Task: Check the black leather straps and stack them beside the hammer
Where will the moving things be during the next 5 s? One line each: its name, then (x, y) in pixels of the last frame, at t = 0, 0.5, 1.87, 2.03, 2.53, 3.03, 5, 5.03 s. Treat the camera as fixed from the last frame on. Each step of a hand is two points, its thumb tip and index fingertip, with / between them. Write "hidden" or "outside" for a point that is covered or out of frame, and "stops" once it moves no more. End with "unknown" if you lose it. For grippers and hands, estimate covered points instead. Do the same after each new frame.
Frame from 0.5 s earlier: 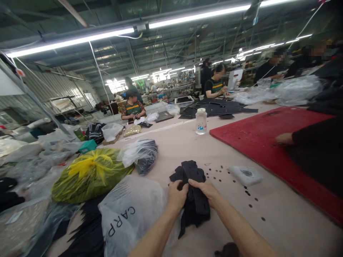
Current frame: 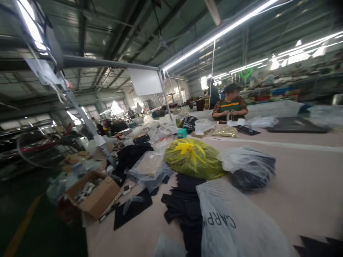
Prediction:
translucent bag with CARP lettering: (238, 221) (240, 247) (249, 243) outside outside (303, 256) hidden hidden

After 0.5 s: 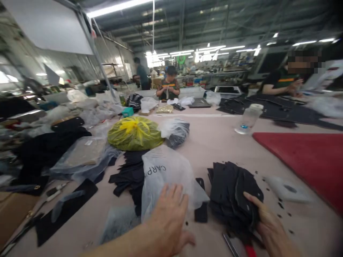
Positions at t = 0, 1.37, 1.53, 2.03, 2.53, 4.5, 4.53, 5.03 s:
translucent bag with CARP lettering: (169, 182) (172, 177) (175, 186) (178, 192) (191, 169) hidden hidden hidden
stack of punched black leather pieces: (234, 196) hidden hidden (185, 218) hidden hidden hidden hidden
left hand: (197, 233)/(192, 197) (168, 194)/(165, 200) (163, 209)/(159, 217) outside (177, 189)/(172, 192) unknown

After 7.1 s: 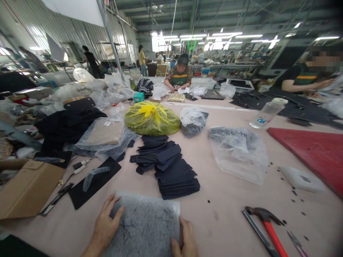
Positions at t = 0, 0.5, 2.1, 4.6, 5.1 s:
pile of black leather straps: (167, 166) (167, 166) (179, 177) (178, 177) (172, 168)
worn grey cutting board: (145, 228) (138, 210) stops
left hand: (121, 206)/(119, 198) (132, 159)/(131, 155) (172, 162)/(163, 165) (206, 175)/(192, 173) (193, 213)/(189, 203)
right hand: (175, 237)/(178, 217) (184, 194)/(187, 196) (191, 183)/(193, 183) unknown

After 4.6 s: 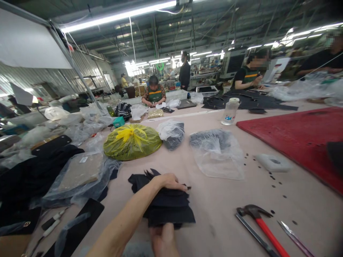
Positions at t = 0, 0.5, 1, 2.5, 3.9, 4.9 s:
pile of black leather straps: (163, 200) (153, 193) (152, 192) (155, 205) stops
single black leather strap: hidden hidden hidden (200, 247) outside outside
left hand: (188, 189)/(177, 190) (181, 240)/(176, 228) (168, 204)/(170, 205) outside outside outside

